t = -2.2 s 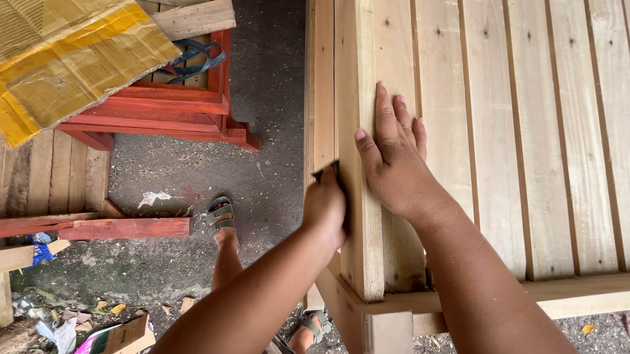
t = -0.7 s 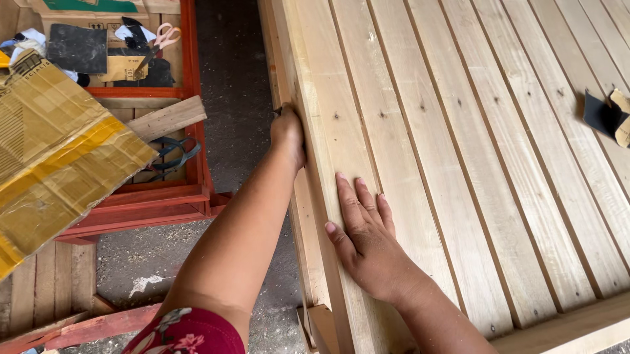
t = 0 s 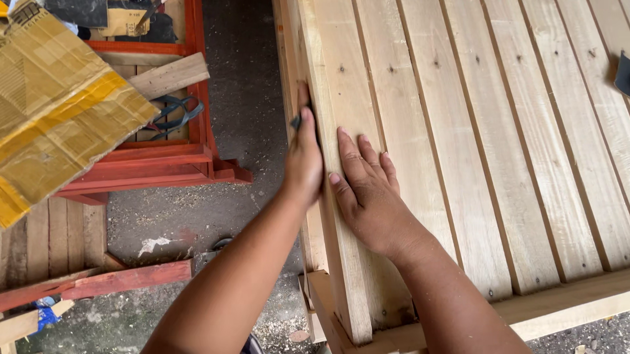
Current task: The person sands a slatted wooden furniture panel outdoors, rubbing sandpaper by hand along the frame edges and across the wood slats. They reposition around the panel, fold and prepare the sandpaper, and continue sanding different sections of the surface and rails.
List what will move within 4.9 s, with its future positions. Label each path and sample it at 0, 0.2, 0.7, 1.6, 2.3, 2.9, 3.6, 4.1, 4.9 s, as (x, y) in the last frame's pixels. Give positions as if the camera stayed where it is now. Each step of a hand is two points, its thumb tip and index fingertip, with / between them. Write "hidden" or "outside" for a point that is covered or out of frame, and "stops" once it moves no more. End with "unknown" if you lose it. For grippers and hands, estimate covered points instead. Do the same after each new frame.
black sandpaper sheet with tan backing: (298, 121) (326, 255) (323, 252) (336, 238) (341, 229) (339, 239) (307, 129) (405, 218) (274, 303)
left hand: (302, 112)/(303, 87) (333, 243)/(322, 204) (334, 229)/(343, 216) (316, 201)/(340, 203) (346, 220)/(343, 174) (377, 249)/(379, 221) (348, 175)/(376, 159) (441, 166)/(431, 192) (443, 274)/(478, 257)
right hand: (332, 176)/(342, 128) (335, 171)/(343, 128) (341, 171)/(349, 127) (342, 172)/(350, 127) (370, 153)/(369, 118) (395, 146)/(397, 115) (436, 264)/(463, 243) (424, 293)/(440, 255) (282, 308)/(273, 295)

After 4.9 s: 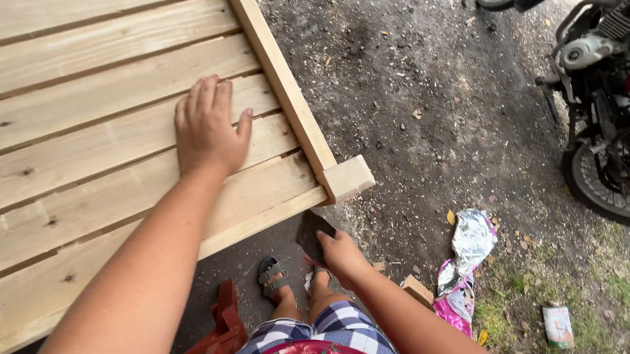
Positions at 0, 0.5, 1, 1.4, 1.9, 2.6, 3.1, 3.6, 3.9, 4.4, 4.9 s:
black sandpaper sheet with tan backing: (315, 236) (299, 218) (317, 208) (309, 207) (294, 222) (298, 220) (293, 225) (248, 242) (97, 203) (174, 218) (223, 194)
left hand: (249, 114)/(225, 85) (244, 111)/(223, 84) (301, 225)/(299, 221) (310, 215)/(302, 224) (307, 207)/(293, 215) (300, 223)/(300, 227) (305, 206)/(295, 210) (236, 252)/(243, 230) (98, 221)/(89, 228) (180, 234)/(197, 213) (228, 215)/(248, 196)
right hand: (317, 229)/(310, 238) (305, 218)/(299, 214) (314, 245)/(304, 224) (306, 222)/(298, 206) (297, 208)/(286, 206) (297, 208)/(285, 209) (300, 210)/(289, 212) (265, 216)/(252, 234) (293, 200)/(291, 199) (309, 150)/(326, 142) (309, 150)/(330, 149)

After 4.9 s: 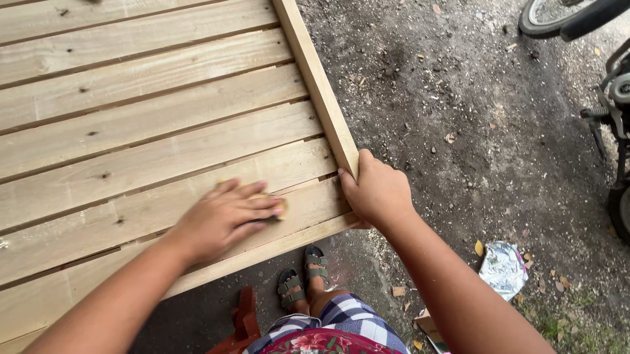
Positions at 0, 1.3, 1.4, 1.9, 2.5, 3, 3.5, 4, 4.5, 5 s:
black sandpaper sheet with tan backing: (261, 206) (293, 167) (301, 175) (136, 269) (249, 228) (316, 188) (248, 223) (152, 232) (254, 194) (311, 167)
left hand: (264, 227)/(283, 210) (319, 198)/(334, 187) (314, 205)/(332, 196) (129, 303)/(165, 290) (248, 256)/(275, 248) (329, 224)/(345, 218) (249, 252)/(275, 244) (159, 262)/(186, 240) (255, 219)/(277, 203) (330, 191)/(345, 180)
right hand: (344, 171)/(364, 172) (338, 141)/(352, 133) (339, 144)/(353, 142) (339, 175)/(375, 151) (342, 193)/(373, 168) (334, 196)/(368, 166) (333, 194)/(361, 166) (335, 192)/(361, 166) (345, 193)/(365, 166) (344, 192)/(369, 167)

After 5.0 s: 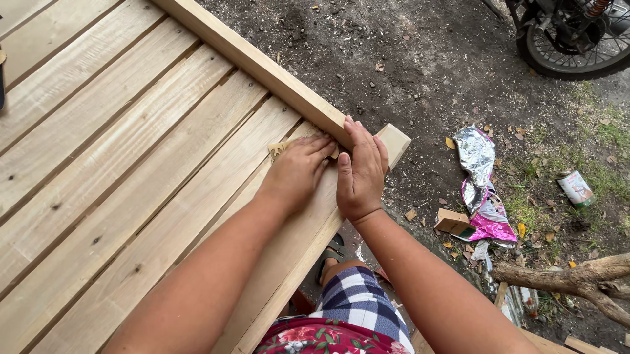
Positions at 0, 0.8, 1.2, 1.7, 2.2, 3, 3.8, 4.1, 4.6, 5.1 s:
black sandpaper sheet with tan backing: (298, 151) (291, 198) (245, 225) (217, 86) (269, 130) (202, 80) (242, 109) (242, 86) (230, 83) (216, 98)
left hand: (327, 162)/(333, 145) (306, 217)/(318, 196) (267, 241)/(273, 217) (232, 103)/(239, 84) (295, 147)/(311, 135) (223, 80)/(206, 81) (237, 97)/(196, 79) (260, 100)/(231, 82) (243, 77)/(226, 78) (222, 64)/(225, 81)
right hand: (344, 153)/(350, 122) (345, 151)/(351, 123) (340, 152)/(348, 125) (322, 122)/(339, 119) (299, 111)/(327, 118) (304, 121)/(322, 117) (298, 126)/(312, 121) (302, 130)/(315, 124) (296, 135)/(295, 120) (300, 131)/(291, 112)

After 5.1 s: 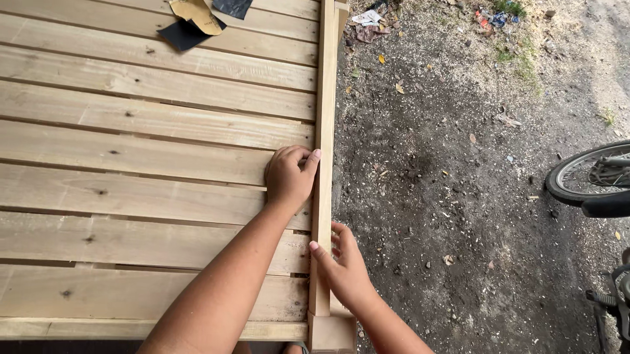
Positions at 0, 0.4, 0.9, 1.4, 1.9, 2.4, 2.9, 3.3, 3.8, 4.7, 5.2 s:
black sandpaper sheet with tan backing: (291, 163) (293, 168) (305, 168) (294, 182) (296, 165) (277, 177) (222, 156) (290, 174) (217, 155) (252, 189) (302, 223)
left hand: (318, 151)/(309, 161) (317, 157)/(312, 164) (316, 184)/(312, 151) (305, 196)/(304, 165) (305, 187)/(308, 165) (274, 186)/(286, 174) (217, 171)/(223, 157) (304, 188)/(310, 173) (222, 170)/(224, 156) (243, 182)/(253, 195) (222, 155)/(218, 150)
right hand: (312, 243)/(326, 224) (331, 214)/(340, 200) (312, 171)/(316, 172) (334, 175)/(342, 164) (327, 194)/(327, 183) (323, 193)/(327, 182) (323, 192)/(326, 183) (323, 190)/(326, 181) (323, 188)/(325, 181) (260, 207)/(275, 172) (282, 233)/(301, 205)

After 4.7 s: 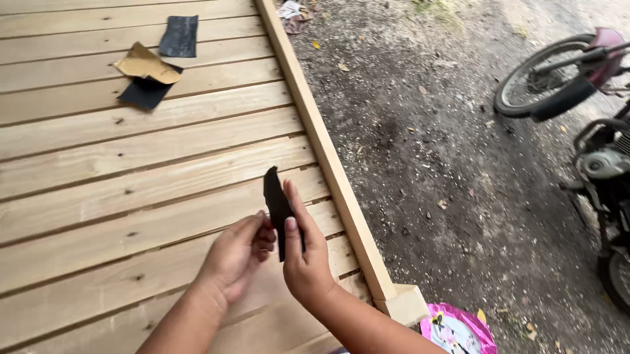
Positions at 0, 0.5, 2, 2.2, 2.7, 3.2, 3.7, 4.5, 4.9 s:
black sandpaper sheet with tan backing: (278, 211) (323, 224) (335, 223) (322, 196) (331, 218) (344, 244) (332, 237) (336, 267) (325, 242)
left hand: (257, 209)/(271, 217) (223, 192)/(216, 188) (240, 198)/(226, 176) (238, 197)/(225, 174) (237, 198)/(226, 175) (239, 197)/(226, 172) (275, 235)/(295, 201) (351, 294)/(352, 293) (344, 280)/(356, 281)
right hand: (292, 225)/(291, 188) (309, 240)/(316, 208) (323, 245)/(325, 221) (319, 221)/(317, 197) (323, 242)/(325, 220) (330, 266)/(331, 241) (321, 256)/(320, 231) (418, 266)/(422, 264) (418, 267)/(423, 266)

